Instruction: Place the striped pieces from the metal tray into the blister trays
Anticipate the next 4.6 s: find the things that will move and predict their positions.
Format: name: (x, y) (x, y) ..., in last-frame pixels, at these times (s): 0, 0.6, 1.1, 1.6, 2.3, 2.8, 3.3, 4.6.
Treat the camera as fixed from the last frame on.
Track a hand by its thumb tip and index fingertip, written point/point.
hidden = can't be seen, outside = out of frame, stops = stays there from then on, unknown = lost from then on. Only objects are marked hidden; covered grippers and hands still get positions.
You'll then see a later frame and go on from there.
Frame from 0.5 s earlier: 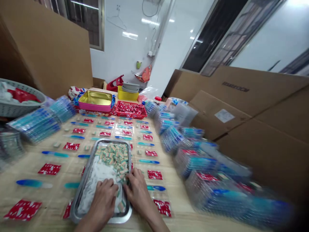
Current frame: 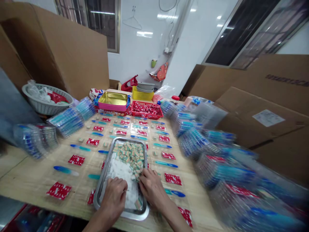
green-striped beige piece: hidden (134, 184) (125, 205) (125, 204) (123, 204) (124, 200) (126, 203) (130, 201)
left hand: (121, 193)/(127, 194) (120, 198)/(124, 200) (118, 210)/(122, 206) (119, 213)/(125, 206) (116, 213)/(124, 202) (118, 209)/(124, 196) (118, 208)/(125, 202) (120, 209)/(129, 199)
right hand: (141, 181)/(140, 184) (137, 189)/(133, 189) (131, 209)/(126, 206) (132, 209)/(125, 207) (129, 209)/(124, 207) (131, 203)/(125, 203) (134, 208)/(125, 204) (135, 209)/(128, 203)

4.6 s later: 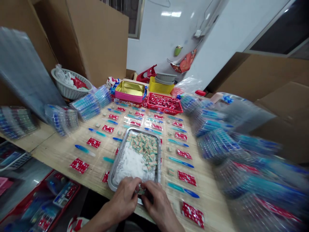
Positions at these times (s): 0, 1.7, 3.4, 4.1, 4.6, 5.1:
green-striped beige piece: (141, 188) hidden (81, 139) (83, 139) stops

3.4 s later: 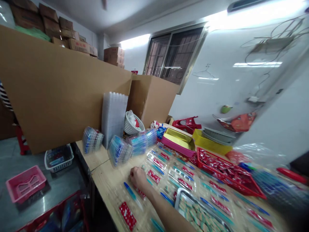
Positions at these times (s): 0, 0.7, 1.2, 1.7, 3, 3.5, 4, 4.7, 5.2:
right hand: (134, 177)/(131, 177) outside outside outside outside outside outside outside outside

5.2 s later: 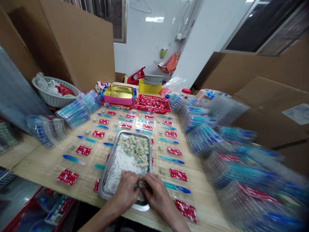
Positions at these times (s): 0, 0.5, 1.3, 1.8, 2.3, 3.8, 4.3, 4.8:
green-striped beige piece: (141, 184) (142, 184) (140, 183) (118, 162) (99, 153) stops
left hand: (136, 190)/(140, 187) (137, 189)/(140, 187) (139, 192)/(139, 185) (139, 194)/(133, 189) (132, 197)/(127, 189) (140, 198)/(144, 195) (137, 198)/(141, 195) (131, 192)/(133, 192)
right hand: (146, 188)/(141, 186) (149, 188)/(143, 187) (144, 184)/(142, 188) (121, 158)/(126, 160) (102, 155)/(100, 153) (147, 179)/(146, 179) (145, 170)/(144, 170) (143, 181)/(139, 178)

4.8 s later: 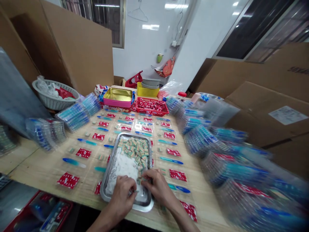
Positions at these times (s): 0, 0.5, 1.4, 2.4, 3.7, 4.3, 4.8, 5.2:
green-striped beige piece: hidden hidden (142, 175) (142, 181) (141, 178) stops
left hand: (133, 193)/(135, 193) (133, 191)/(136, 191) (134, 186)/(137, 188) (138, 184)/(141, 184) (138, 183)/(142, 178) stops
right hand: (144, 182)/(141, 179) (144, 178)/(140, 175) (146, 179)/(141, 179) (150, 182)/(147, 185) (148, 184)/(141, 180) stops

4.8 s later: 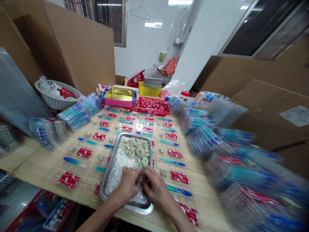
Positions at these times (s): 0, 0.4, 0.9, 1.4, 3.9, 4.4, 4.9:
green-striped beige piece: (141, 179) (141, 178) (141, 179) (141, 179) (44, 175) (43, 178) (45, 175)
right hand: (147, 183)/(141, 181) (147, 182)/(141, 182) (147, 183)/(141, 182) (147, 184)/(141, 182) (55, 171)/(52, 172) stops

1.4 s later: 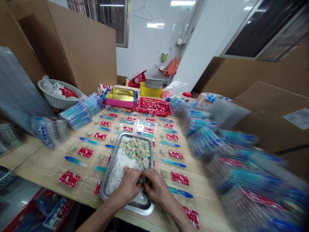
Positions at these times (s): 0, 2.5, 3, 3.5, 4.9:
green-striped beige piece: (141, 180) (45, 173) (45, 176) (47, 174) (55, 173)
right hand: (147, 185)/(142, 182) (56, 170)/(53, 171) (56, 168)/(56, 171) (55, 169)/(55, 170) (148, 166)/(144, 168)

